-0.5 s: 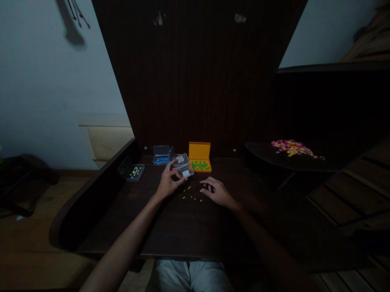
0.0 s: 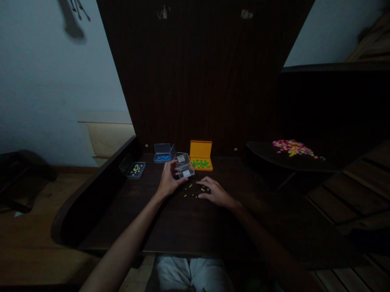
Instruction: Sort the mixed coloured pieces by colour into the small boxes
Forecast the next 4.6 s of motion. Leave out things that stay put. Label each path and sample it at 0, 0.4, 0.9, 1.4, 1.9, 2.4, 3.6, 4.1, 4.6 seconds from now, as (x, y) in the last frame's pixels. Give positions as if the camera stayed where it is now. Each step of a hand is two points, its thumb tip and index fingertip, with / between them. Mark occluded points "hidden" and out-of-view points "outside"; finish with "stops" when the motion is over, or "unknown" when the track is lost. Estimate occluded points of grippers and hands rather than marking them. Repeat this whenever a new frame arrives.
left hand: (188, 179)/(178, 163) (185, 177)/(171, 158) (184, 176)/(171, 158) (185, 177)/(172, 159) (185, 176)/(172, 159) (185, 176)/(173, 159) (186, 178)/(176, 160) stops
right hand: (198, 196)/(194, 184) (192, 189)/(188, 183) (184, 205)/(181, 191) (188, 197)/(184, 189) (186, 200)/(184, 200) (190, 196)/(188, 199) (195, 201)/(188, 190) (197, 199)/(191, 195) (196, 197)/(189, 194)

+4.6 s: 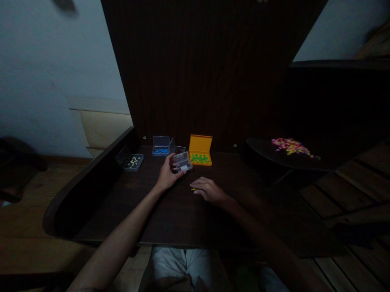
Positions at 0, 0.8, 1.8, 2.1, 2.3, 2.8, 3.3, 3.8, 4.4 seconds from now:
clear plastic box with white label: (183, 163) (184, 164) (186, 167) (188, 169) stops
bunch of small yellow pieces: (194, 190) (194, 190) hidden hidden hidden (192, 174) stops
left hand: (186, 172)/(176, 155) (187, 174)/(176, 153) (188, 176)/(183, 159) (190, 179)/(186, 160) stops
right hand: (194, 191)/(187, 188) (195, 188)/(190, 192) (202, 186)/(196, 186) (199, 171)/(197, 173) (195, 171)/(193, 173) (201, 170)/(195, 171) (202, 193)/(198, 184) (200, 187)/(197, 189) (205, 182)/(203, 183)

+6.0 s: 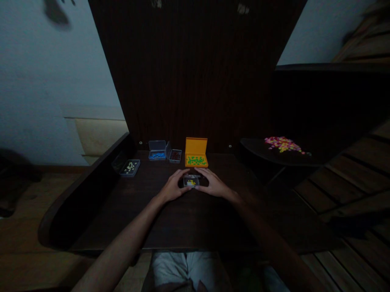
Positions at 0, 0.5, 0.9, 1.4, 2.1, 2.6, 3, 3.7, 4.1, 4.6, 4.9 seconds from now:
yellow box of green pieces: (196, 157) (196, 157) (196, 157) (196, 157) (196, 155) (196, 157) (196, 158) (201, 155) (202, 153) stops
left hand: (190, 188)/(191, 170) (190, 189)/(195, 179) (194, 190)/(199, 180) (188, 171)/(186, 161) (188, 168)/(190, 167) (188, 167)/(188, 154) (190, 167)/(190, 156) (196, 164)/(197, 161) (196, 162)/(196, 160) (179, 153)/(171, 143) (179, 158)/(164, 146)
right hand: (196, 188)/(193, 170) (195, 190)/(189, 178) (199, 190)/(193, 179) (210, 162)/(204, 155) (204, 143)/(201, 138) (204, 147)/(201, 147) (204, 166)/(200, 165) (209, 164)/(206, 163) stops

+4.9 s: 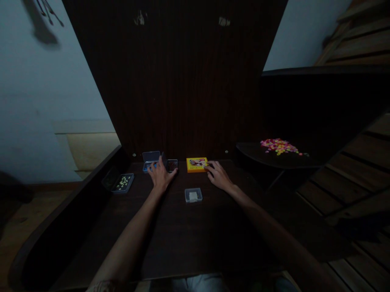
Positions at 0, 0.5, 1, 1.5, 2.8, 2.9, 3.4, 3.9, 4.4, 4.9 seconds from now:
clear box of red pieces: (172, 165) (172, 166) (174, 167) (178, 175) (190, 165) (195, 162) (197, 162) stops
clear box of blue pieces: (150, 164) (150, 164) (150, 164) (150, 164) (150, 164) (150, 164) (150, 164) (150, 164) (154, 165) (162, 170)
left hand: (175, 168)/(159, 157) (178, 170)/(163, 157) (174, 176)/(163, 158) (173, 183)/(178, 172) (186, 171)/(188, 163) (191, 168)/(192, 160) (196, 166)/(192, 155) (197, 164)/(190, 155) (158, 170)/(155, 165) (162, 178)/(164, 177)
right hand: (210, 172)/(204, 169) (205, 173)/(198, 168) (200, 175)/(192, 169) (183, 182)/(178, 171) (192, 171)/(188, 161) (197, 168)/(193, 159) (203, 166)/(199, 160) (203, 164)/(201, 154) (206, 166)/(205, 155) (193, 175)/(189, 162)

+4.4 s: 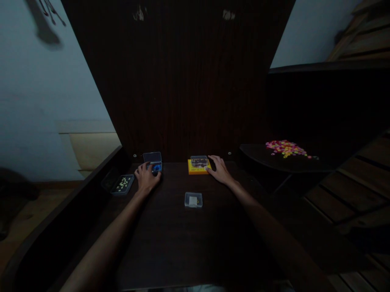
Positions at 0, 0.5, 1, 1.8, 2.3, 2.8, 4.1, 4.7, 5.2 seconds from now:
clear box of blue pieces: (154, 166) (162, 172) (171, 177) (171, 180) (171, 181) (172, 180) (198, 157) stops
clear box of white pieces: (122, 185) (122, 185) (122, 185) (122, 185) (122, 185) (122, 185) (122, 185) (121, 186) (139, 177)
left hand: (158, 171)/(155, 167) (162, 180)/(164, 179) (168, 185)/(160, 161) (169, 186)/(172, 178) (170, 186)/(172, 179) (170, 185)/(172, 177) (197, 162)/(195, 156) (148, 180)/(143, 172) (143, 186)/(146, 182)
right hand: (208, 168)/(207, 157) (194, 177)/(190, 164) (180, 187)/(180, 158) (175, 186)/(169, 178) (176, 186)/(169, 179) (176, 185)/(170, 176) (203, 162)/(199, 155) (205, 163)/(199, 156) (199, 170)/(189, 165)

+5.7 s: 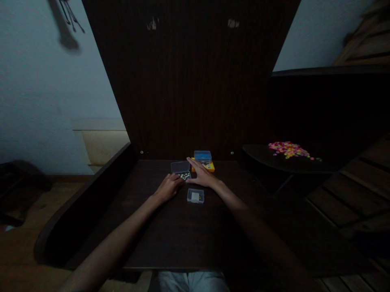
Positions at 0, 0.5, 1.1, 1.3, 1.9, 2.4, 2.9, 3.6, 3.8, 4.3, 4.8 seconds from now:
clear plastic box with white label: (196, 195) (196, 195) (196, 195) (196, 195) (196, 195) (196, 195) (196, 195) (202, 172) (207, 151) (204, 149) (204, 148)
clear box of white pieces: (183, 174) (184, 176) (183, 176) (184, 173) (201, 150) stops
left hand: (179, 184)/(184, 185) (181, 182)/(180, 167) (181, 182)/(183, 175) (182, 179)/(183, 170) (201, 154)/(197, 148) (202, 159)/(200, 151) (199, 169)/(198, 159) (193, 184)/(191, 170) (192, 191)/(195, 181) (185, 197)/(189, 189) (184, 198)/(186, 188)
right hand: (186, 182)/(185, 158) (189, 183)/(184, 176) (187, 183)/(182, 176) (188, 179)/(183, 172) (207, 154)/(203, 148) (208, 156)/(204, 151) (211, 161)/(208, 153) (202, 179)/(198, 168) (207, 156)/(204, 147) (204, 151)/(200, 146) (205, 152)/(203, 145)

